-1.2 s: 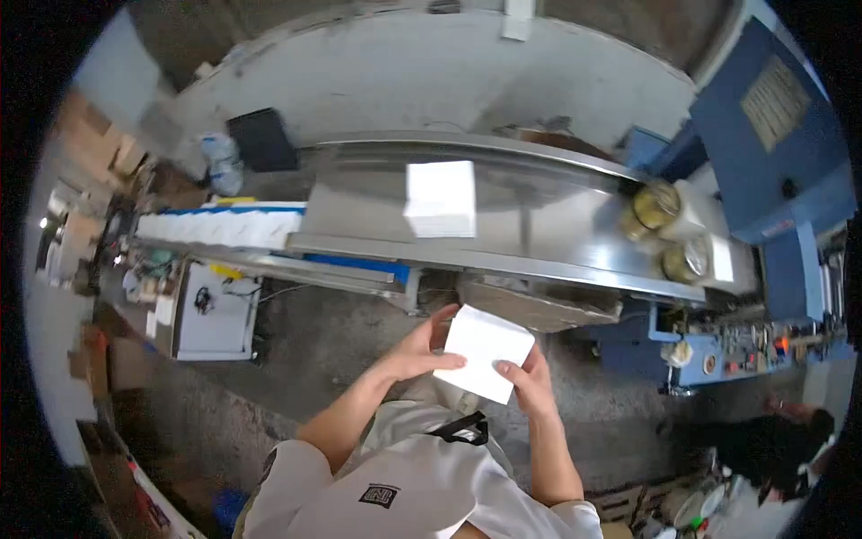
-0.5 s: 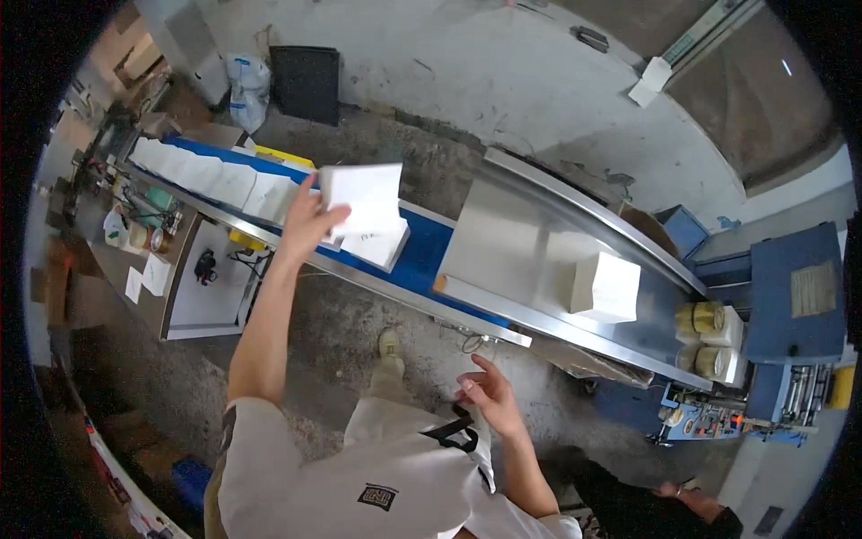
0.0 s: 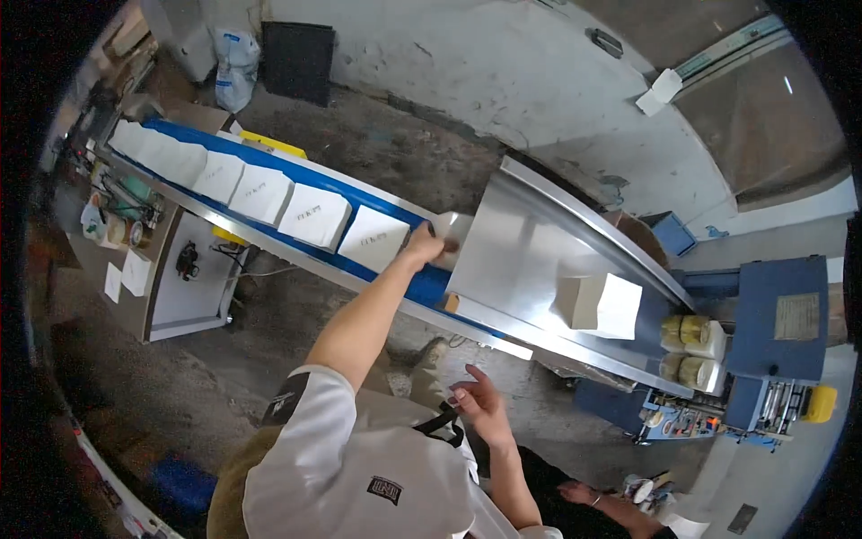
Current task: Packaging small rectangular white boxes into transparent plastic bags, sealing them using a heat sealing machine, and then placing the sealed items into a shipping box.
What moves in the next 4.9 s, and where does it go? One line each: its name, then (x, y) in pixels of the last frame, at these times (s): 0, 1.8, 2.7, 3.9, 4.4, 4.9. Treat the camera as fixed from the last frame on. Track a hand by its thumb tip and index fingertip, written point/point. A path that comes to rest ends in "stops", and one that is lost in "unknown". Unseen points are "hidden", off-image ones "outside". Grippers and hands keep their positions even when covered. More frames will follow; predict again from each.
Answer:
white tissue pack: (602, 305) (479, 239) (515, 400) hidden hidden hidden
left hand: (460, 246)/(446, 228) (472, 244)/(474, 247) (504, 404)/(495, 387) (468, 424)/(456, 406) (472, 434)/(460, 419) (425, 470)/(408, 449)
right hand: (461, 393)/(471, 369) (499, 246)/(504, 234) (524, 410)/(520, 393) (526, 305)/(519, 302) (533, 308)/(528, 306) (500, 360)/(501, 364)

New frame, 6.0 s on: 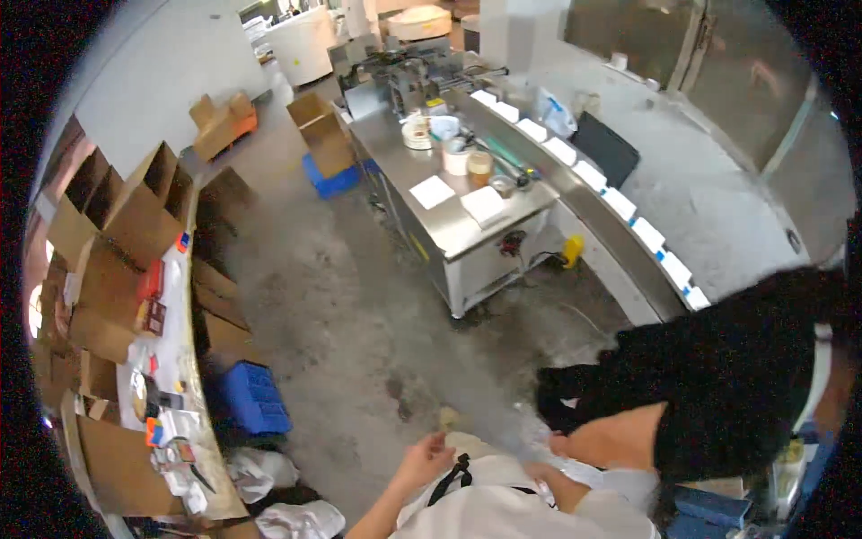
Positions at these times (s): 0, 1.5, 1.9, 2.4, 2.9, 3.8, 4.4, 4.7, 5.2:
left hand: (454, 451)/(446, 438) (244, 163)/(245, 166) (234, 141)/(236, 141) (247, 112)/(249, 113) (264, 95)/(266, 96) (327, 64)/(332, 65) (356, 57)/(360, 59) (370, 65)/(374, 67) (410, 76)/(421, 78)
right hand: (518, 468)/(517, 468) (317, 175)/(321, 178) (291, 150)/(294, 150) (296, 116)/(297, 118) (300, 106)/(305, 107) (326, 102)/(326, 108) (339, 90)/(339, 95) (370, 88)/(371, 90) (383, 86)/(385, 88)

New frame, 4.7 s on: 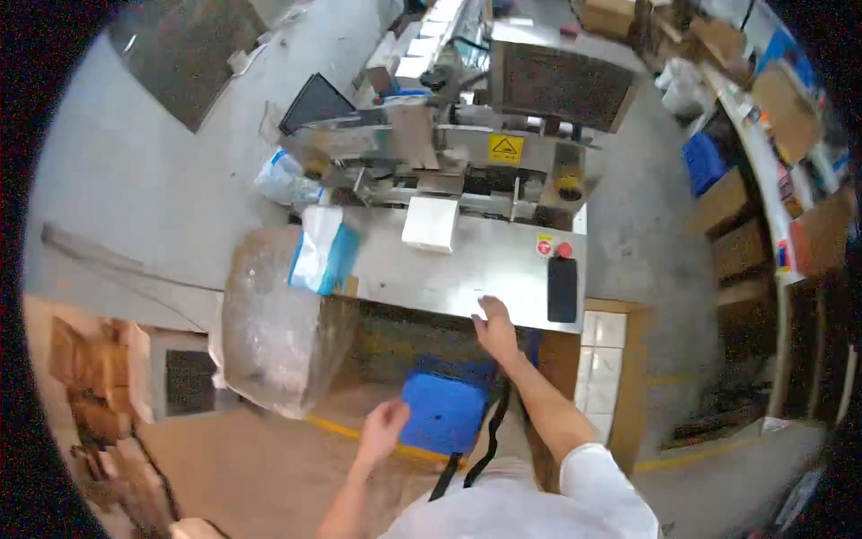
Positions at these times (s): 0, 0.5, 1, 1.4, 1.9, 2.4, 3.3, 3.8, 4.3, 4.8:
white tissue pack: (431, 224) (431, 224) (442, 233) (457, 303) (457, 316) (478, 319) (489, 318) (608, 429) (566, 447) hidden
left hand: (410, 410)/(405, 404) (400, 226)/(384, 224) (434, 233)/(428, 221) (417, 276)/(425, 268) (440, 257)/(437, 244) (296, 283)/(297, 278) (478, 317)/(472, 282) (458, 284)/(454, 261) (456, 288)/(456, 267) (343, 224)/(340, 219)
right hand: (478, 318)/(484, 301) (457, 278)/(462, 259) (456, 261)/(477, 238) (460, 312)/(488, 282) (467, 328)/(494, 294) (488, 329)/(512, 301) (495, 343)/(525, 330) (617, 439)/(631, 448) (560, 459)/(565, 463) (605, 385)/(611, 380)

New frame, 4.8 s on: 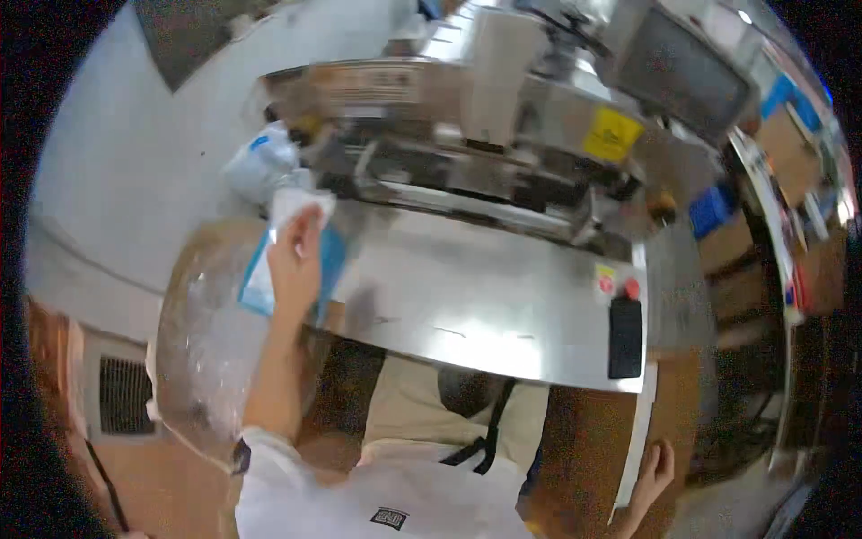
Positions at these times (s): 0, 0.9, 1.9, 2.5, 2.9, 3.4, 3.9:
transparent plastic bag: hidden (291, 250) (435, 402) (457, 394) (448, 333) (448, 232) (446, 248)
left hand: (323, 222)/(319, 215) (282, 199)/(271, 199) (431, 384)/(422, 395) (446, 387)/(445, 379) (436, 281)/(429, 280) (449, 182)/(450, 173) (464, 316)/(446, 282)
right hand: (660, 448)/(663, 440) (509, 344)/(513, 317) (479, 383)/(486, 377) (489, 398)/(491, 391) (507, 296)/(508, 292) (499, 198)/(500, 193) (474, 212)/(484, 185)

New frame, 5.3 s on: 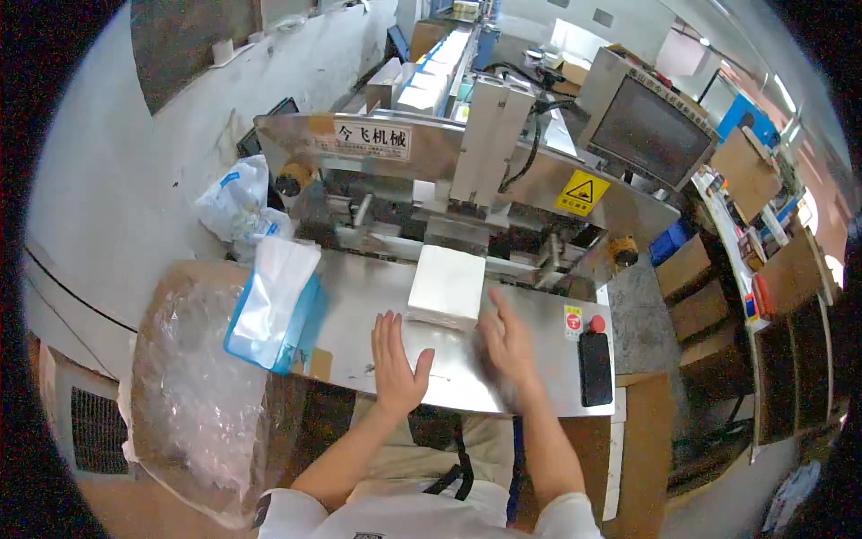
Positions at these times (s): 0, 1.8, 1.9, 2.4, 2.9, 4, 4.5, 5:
white tissue pack: (447, 286) (656, 462) (655, 494) (603, 523) hidden hidden hidden hidden
left hand: (434, 351)/(400, 318) (409, 255)/(402, 253) (406, 251)/(401, 238) (382, 297)/(386, 278) (316, 312)/(315, 287) (359, 323)/(354, 307) (440, 407)/(433, 399) (429, 413)/(425, 406)
right hand: (488, 319)/(497, 294) (662, 478)/(660, 477) (657, 502)/(658, 505) (614, 538)/outside (601, 520)/(601, 523) (518, 394)/(538, 359) (476, 419)/(480, 414) (494, 425)/(495, 418)

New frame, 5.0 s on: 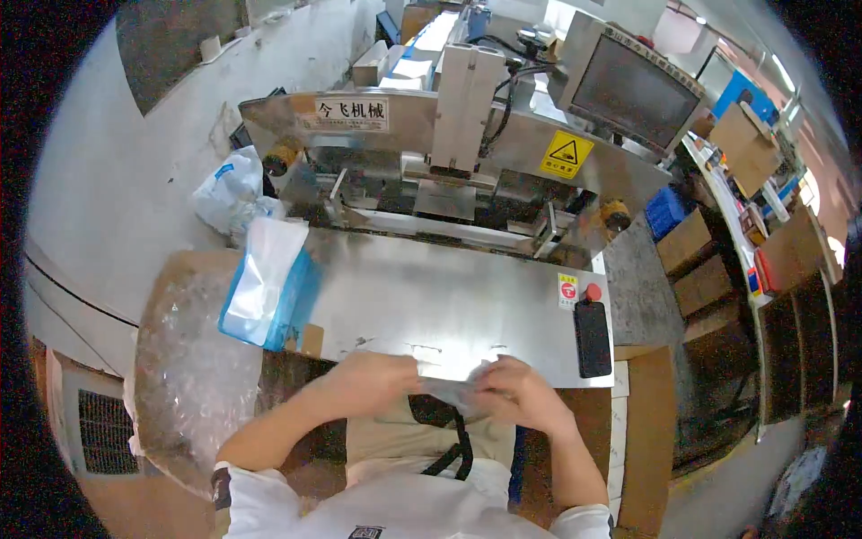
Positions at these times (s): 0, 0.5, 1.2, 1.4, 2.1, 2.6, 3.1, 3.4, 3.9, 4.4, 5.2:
white tissue pack: hidden hidden hidden hidden hidden (438, 254) (438, 254) (444, 260) (466, 338) (650, 390) (617, 378)
transparent plastic bag: (444, 396) (427, 271) (433, 257) (430, 259) (437, 248) (439, 264) hidden hidden hidden hidden hidden
left hand: (419, 384)/(416, 378) (425, 233)/(417, 236) (451, 340)/(436, 310) (450, 340)/(435, 312) (434, 330)/(404, 297) (427, 328)/(395, 295) (412, 258)/(388, 244) (425, 266)/(423, 258) (459, 331)/(447, 294) (432, 251)/(418, 249) (426, 242)/(417, 242)
right hand: (486, 396)/(487, 388) (480, 251)/(480, 250) (452, 236)/(463, 211) (452, 234)/(463, 208) (455, 213)/(467, 199) (484, 257)/(501, 233) (471, 269)/(487, 259) (461, 272)/(476, 247) (497, 369)/(518, 335) (656, 408)/(653, 401) (609, 400)/(619, 401)

